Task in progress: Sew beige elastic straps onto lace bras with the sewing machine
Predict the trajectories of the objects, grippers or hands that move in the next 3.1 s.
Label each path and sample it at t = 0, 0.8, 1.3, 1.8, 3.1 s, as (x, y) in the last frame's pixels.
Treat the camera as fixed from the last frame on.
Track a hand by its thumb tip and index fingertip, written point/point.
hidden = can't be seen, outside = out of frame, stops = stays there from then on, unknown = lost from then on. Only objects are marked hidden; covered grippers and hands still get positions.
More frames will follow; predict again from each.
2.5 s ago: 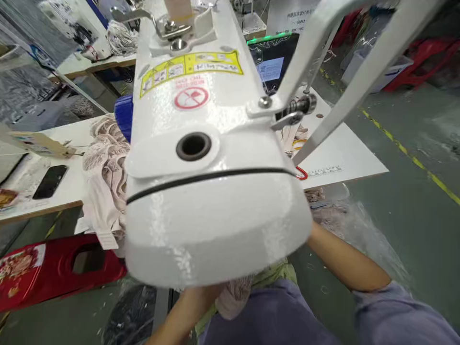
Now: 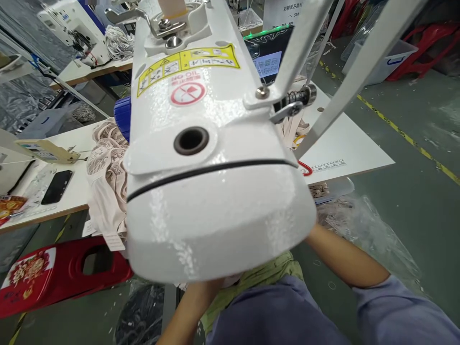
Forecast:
beige lace bra: (229, 282) (230, 264) (234, 263) (240, 249) (239, 252)
left hand: (225, 236)/(231, 227) (213, 234)/(220, 234) (220, 231)/(227, 240) (226, 228)/(221, 229) (203, 241)/(209, 243)

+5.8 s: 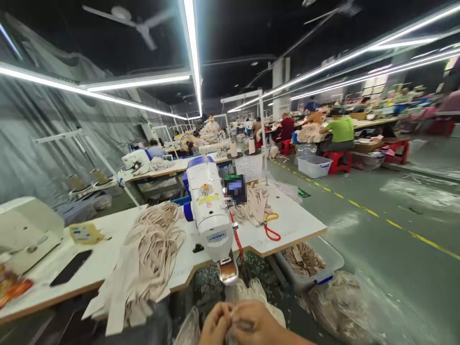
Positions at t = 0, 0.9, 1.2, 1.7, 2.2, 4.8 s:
beige lace bra: (248, 295) (234, 297) (235, 290) (232, 291) (229, 282) (236, 287)
beige elastic strap: (231, 311) (232, 280) (235, 275) (234, 278) (226, 268) hidden
left hand: (233, 299)/(236, 315) (226, 283)/(230, 285) (229, 282)/(232, 281) (229, 276)/(233, 279) (222, 272)/(224, 271) (220, 283)/(224, 281)
right hand: (228, 327)/(237, 336) (236, 278)/(232, 285) (235, 277)/(233, 283) (235, 280)/(234, 289) (231, 264)/(235, 269) (230, 256)/(226, 249)

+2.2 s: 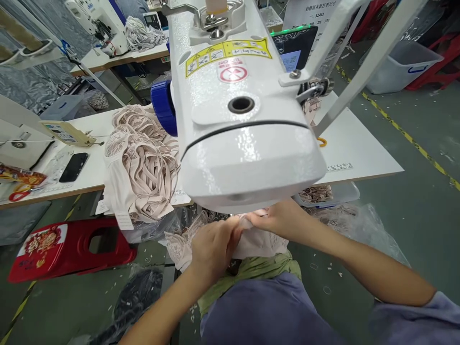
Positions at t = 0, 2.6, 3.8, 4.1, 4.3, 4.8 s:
beige lace bra: (248, 243) (255, 242) (220, 244) (223, 242) (226, 244) (228, 243)
beige elastic strap: (243, 220) hidden (227, 232) (229, 230) stops
left hand: (238, 228)/(240, 223) (231, 229)/(235, 223) (219, 231)/(226, 239) (224, 236)/(232, 236) (226, 233)/(234, 238) (229, 234)/(237, 239)
right hand: (252, 217)/(259, 226) (250, 202)/(244, 190) (228, 242)/(225, 243) (234, 236)/(227, 228) (235, 232)/(229, 227) (239, 231)/(233, 230)

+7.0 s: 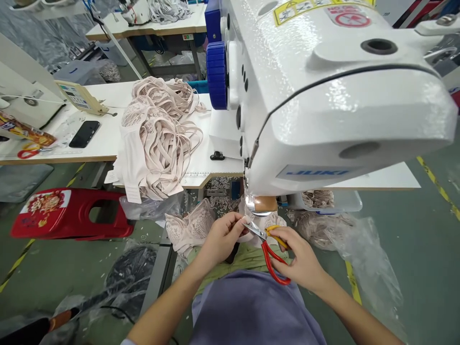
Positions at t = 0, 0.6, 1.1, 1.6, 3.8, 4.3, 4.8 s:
beige lace bra: (243, 234) (245, 231) (270, 229) (280, 256) (269, 216) (270, 218) (257, 238)
red and yellow scissors: (269, 245) (289, 244) (327, 158) stops
beige elastic strap: (246, 224) (241, 221) (248, 223) (281, 216) hidden hidden hidden
left hand: (247, 219)/(247, 227) (237, 218)/(239, 222) (246, 223)/(245, 223) (270, 220)/(266, 242) (260, 202)/(263, 208) (264, 204)/(265, 213) (235, 225)/(238, 227)
right hand: (276, 254)/(267, 235) (294, 244)/(284, 233) (306, 190)/(302, 187) (282, 212)/(275, 217) unknown

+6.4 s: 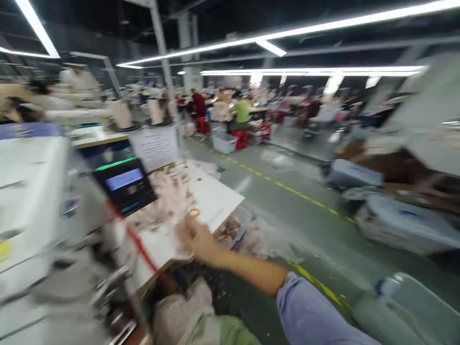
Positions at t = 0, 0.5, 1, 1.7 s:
beige elastic strap: (180, 218) (208, 274) outside outside
right hand: (177, 226)/(184, 233) (207, 288)/(197, 268) (177, 342)/outside outside

